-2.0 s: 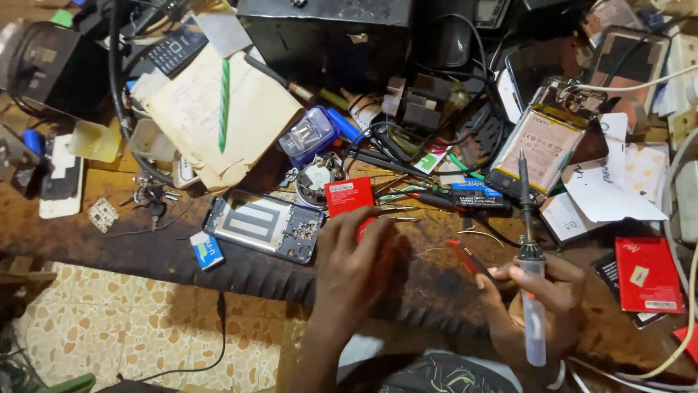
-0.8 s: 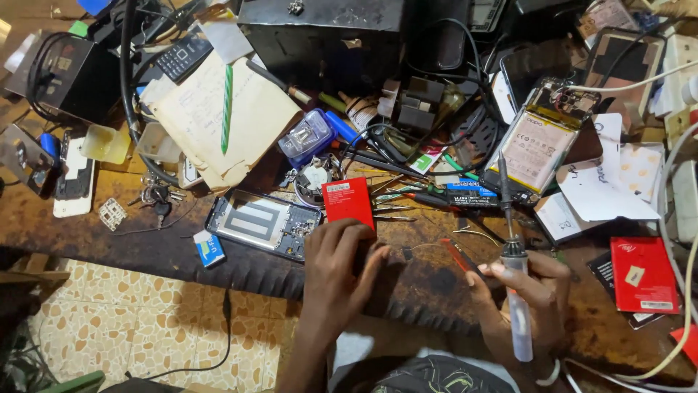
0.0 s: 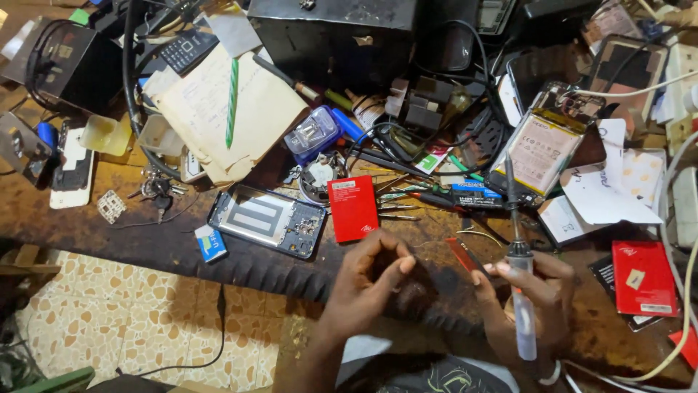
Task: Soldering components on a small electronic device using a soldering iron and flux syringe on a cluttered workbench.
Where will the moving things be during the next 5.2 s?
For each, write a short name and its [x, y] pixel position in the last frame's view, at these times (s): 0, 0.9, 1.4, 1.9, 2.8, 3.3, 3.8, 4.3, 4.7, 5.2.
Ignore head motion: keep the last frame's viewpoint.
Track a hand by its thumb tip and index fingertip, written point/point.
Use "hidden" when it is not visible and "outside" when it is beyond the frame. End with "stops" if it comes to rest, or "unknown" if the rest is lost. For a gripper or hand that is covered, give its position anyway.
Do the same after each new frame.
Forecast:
soldering iron with translucent handle: [519, 254] [518, 257] [534, 251] [507, 238] [614, 279] [656, 237] [520, 227] [542, 222] [522, 225] [530, 237]
red-orange BL-20HI phone battery: [464, 258] [474, 265] [475, 260] [465, 255] [484, 265] [486, 251] [481, 218] [477, 224] [474, 226] [467, 250]
left hand: [412, 259]/[405, 263] [453, 271]/[443, 277] [456, 259]/[444, 262] [453, 259]/[447, 260] [458, 254]/[451, 260] [466, 247]/[456, 252] [465, 243]/[461, 245] [464, 243]/[462, 243] [464, 247]/[457, 249] [458, 240]/[452, 247]
right hand: [480, 272]/[507, 270] [478, 274]/[504, 271] [518, 293]/[543, 271] [466, 260]/[487, 256] [624, 298]/[653, 277] [641, 270]/[646, 265] [471, 265]/[501, 259] [478, 254]/[512, 247] [470, 257]/[499, 249] [464, 266]/[499, 257]

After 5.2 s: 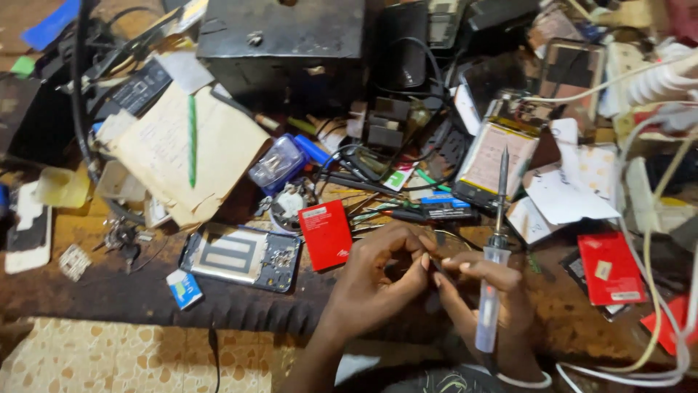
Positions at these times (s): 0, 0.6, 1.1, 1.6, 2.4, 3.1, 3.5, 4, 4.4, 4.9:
soldering iron with translucent handle: [497, 247] [502, 271] [504, 265] [517, 258] [495, 238] [504, 232] [604, 262] [591, 278] [478, 249] [479, 262]
red-orange BL-20HI phone battery: [438, 267] [438, 277] [440, 277] [448, 277] [441, 259] [441, 265] [446, 264] [445, 264] [437, 251] [446, 268]
left hand: [427, 260]/[422, 268] [430, 271]/[425, 280] [432, 266]/[429, 275] [436, 260]/[431, 270] [434, 261]/[431, 267] [429, 263]/[420, 271] [428, 259]/[420, 268] [427, 256]/[417, 265] [425, 259]/[417, 265] [407, 284]/[401, 295]
right hand: [439, 281]/[469, 270] [437, 286]/[469, 285] [439, 291]/[471, 280] [467, 292]/[489, 279] [444, 273]/[475, 263] [460, 270]/[486, 252] [624, 299]/[600, 277] [632, 298]/[589, 312] [443, 285]/[474, 271] [443, 287]/[473, 285]

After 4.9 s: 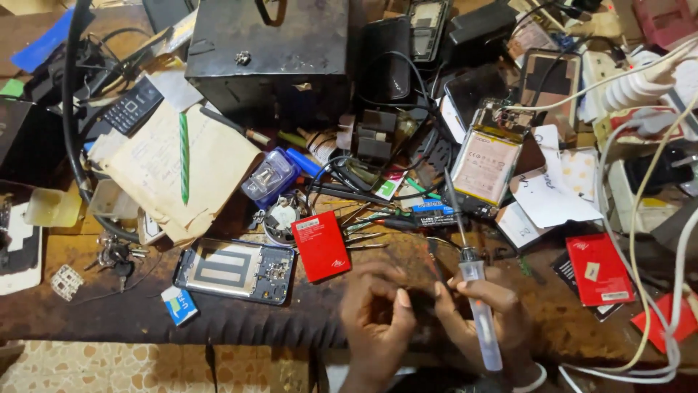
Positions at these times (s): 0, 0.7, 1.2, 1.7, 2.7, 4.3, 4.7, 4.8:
soldering iron with translucent handle: [471, 263] [474, 254] [461, 252] [477, 249] [458, 254] [559, 211] [507, 184] [505, 182]
red-orange BL-20HI phone battery: [440, 270] [435, 271] [430, 263] [432, 268] [424, 265] [425, 256] stops
left hand: [401, 286]/[396, 298] [429, 278]/[424, 280] [428, 275]/[425, 275] [425, 276]/[419, 278] [413, 250]/[401, 255] [415, 251]/[403, 250] stops
right hand: [437, 289]/[466, 286] [443, 292]/[478, 281] [445, 284]/[473, 276] [434, 293]/[474, 275] [429, 292]/[464, 282] [578, 199]/[566, 197] [509, 174]/[501, 182] [504, 171]/[501, 185]

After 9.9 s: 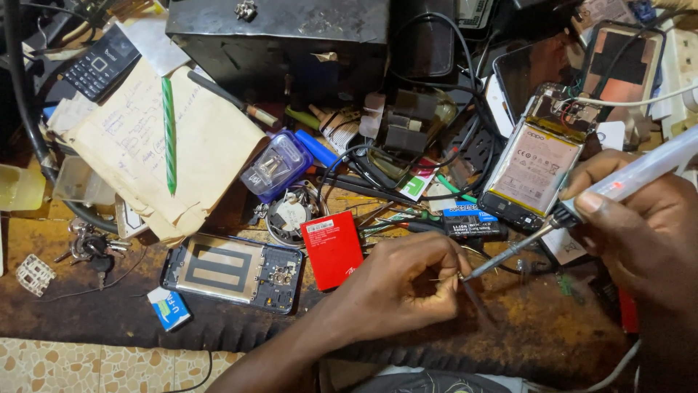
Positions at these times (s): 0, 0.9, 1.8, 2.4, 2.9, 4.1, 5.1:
right hand: [581, 194]/[565, 203] [579, 196]/[565, 205] [577, 195]/[564, 201] [573, 192]/[564, 204] [590, 191]/[581, 198] [589, 203]/[575, 211] [590, 203]/[578, 206]

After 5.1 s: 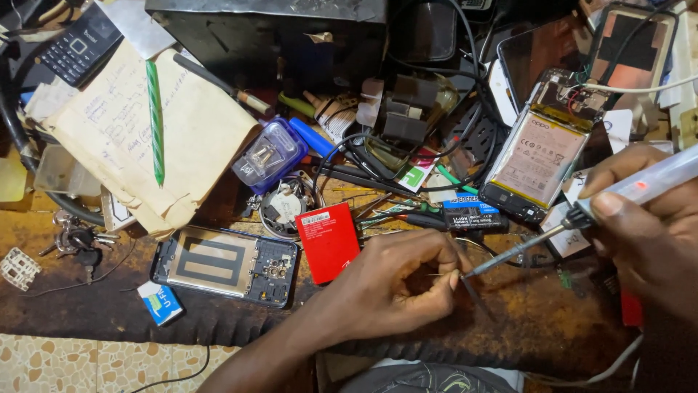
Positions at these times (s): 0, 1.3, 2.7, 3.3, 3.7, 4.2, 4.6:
soldering iron with translucent handle: [585, 212] [621, 377] outside outside outside outside outside
red-orange BL-20HI phone battery: [473, 295] [439, 266] [429, 266] stops
small piece of solder wire: hidden hidden hidden hidden [523, 362] [506, 341] [500, 347]
left hand: [454, 282]/[445, 286] [425, 323]/[430, 309] outside/[337, 381] outside outside outside outside
right hand: [599, 195]/[585, 198] outside/[647, 386] outside [506, 382]/[533, 344] outside/[539, 385] [532, 339]/[535, 330] [520, 345]/[523, 340]

